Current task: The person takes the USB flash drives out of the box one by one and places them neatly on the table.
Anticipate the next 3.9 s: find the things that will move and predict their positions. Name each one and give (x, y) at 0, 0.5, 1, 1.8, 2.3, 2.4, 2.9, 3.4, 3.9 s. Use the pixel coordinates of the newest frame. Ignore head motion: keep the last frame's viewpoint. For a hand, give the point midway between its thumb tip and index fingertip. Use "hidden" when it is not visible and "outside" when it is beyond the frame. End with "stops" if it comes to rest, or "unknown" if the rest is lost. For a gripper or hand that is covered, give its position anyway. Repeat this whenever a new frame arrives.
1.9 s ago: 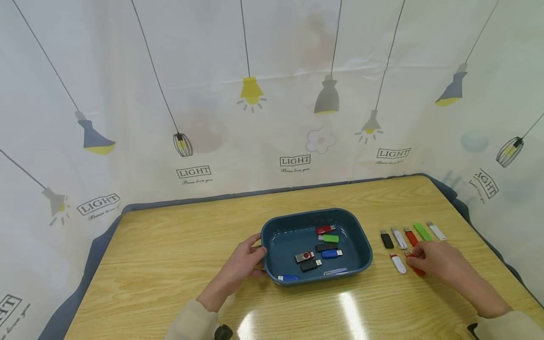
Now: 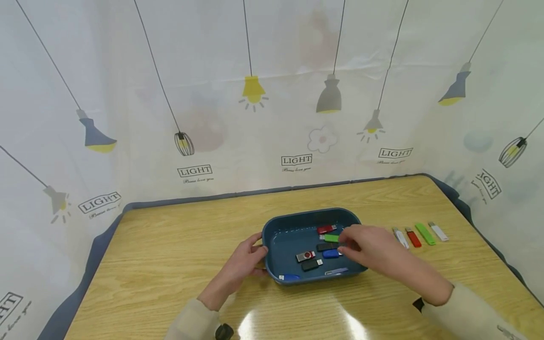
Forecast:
blue USB flash drive: (290, 278) (290, 278) (290, 278) (286, 276) (284, 267) (283, 267) (283, 267) (290, 256) (308, 250)
right hand: (336, 246) (308, 255) (291, 264) (288, 270) (284, 264) (282, 264) (281, 264) (287, 255) (303, 250)

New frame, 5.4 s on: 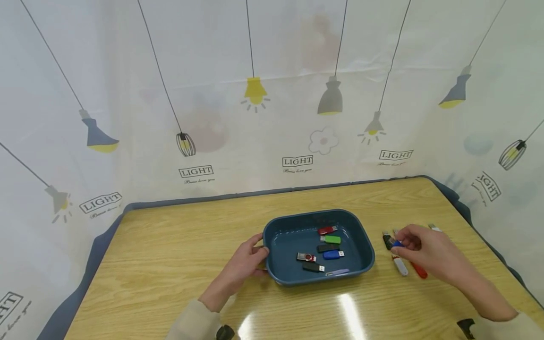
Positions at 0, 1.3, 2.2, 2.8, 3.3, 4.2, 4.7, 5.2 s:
blue USB flash drive: (398, 244) (430, 258) (431, 262) (432, 265) (430, 260) stops
right hand: (388, 244) (419, 253) (417, 255) (420, 252) (393, 229) (328, 222) (322, 231) (320, 236)

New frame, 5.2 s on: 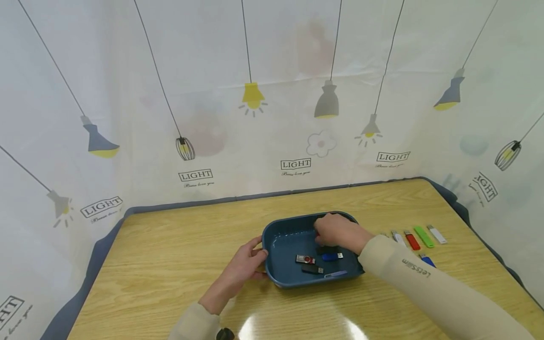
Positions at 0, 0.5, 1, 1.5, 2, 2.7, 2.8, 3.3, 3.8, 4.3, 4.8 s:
dark red USB flash drive: hidden hidden (310, 244) hidden hidden (309, 234) (309, 231) (322, 224) (347, 226) (374, 229) (403, 237)
right hand: (318, 238) (305, 243) (305, 232) (304, 237) (303, 238) (306, 234) (307, 232) (317, 228) (340, 229) (364, 230) (392, 236)

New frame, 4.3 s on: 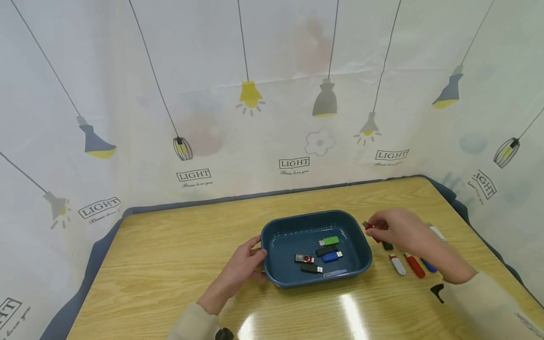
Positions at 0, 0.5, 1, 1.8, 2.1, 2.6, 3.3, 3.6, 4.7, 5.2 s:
dark red USB flash drive: (373, 228) (402, 235) (426, 247) (439, 258) stops
right hand: (363, 229) (391, 235) (413, 241) unknown

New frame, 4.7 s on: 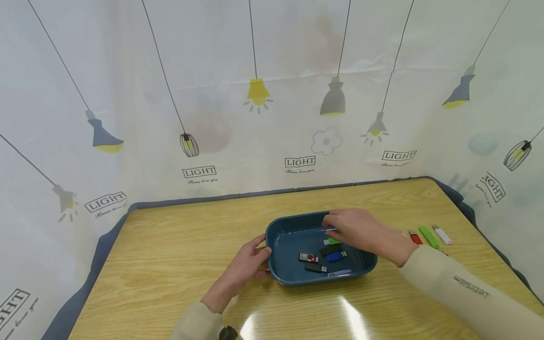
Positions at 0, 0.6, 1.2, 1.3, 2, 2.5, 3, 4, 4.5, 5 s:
green USB flash drive: (333, 241) (332, 240) (330, 239) (330, 238) (328, 237) (336, 231) (351, 230) (390, 232) (421, 234) (455, 246)
right hand: (325, 231) (322, 234) (323, 236) (324, 236) (326, 234) (330, 233) (344, 231) (382, 232) (413, 235) (445, 244)

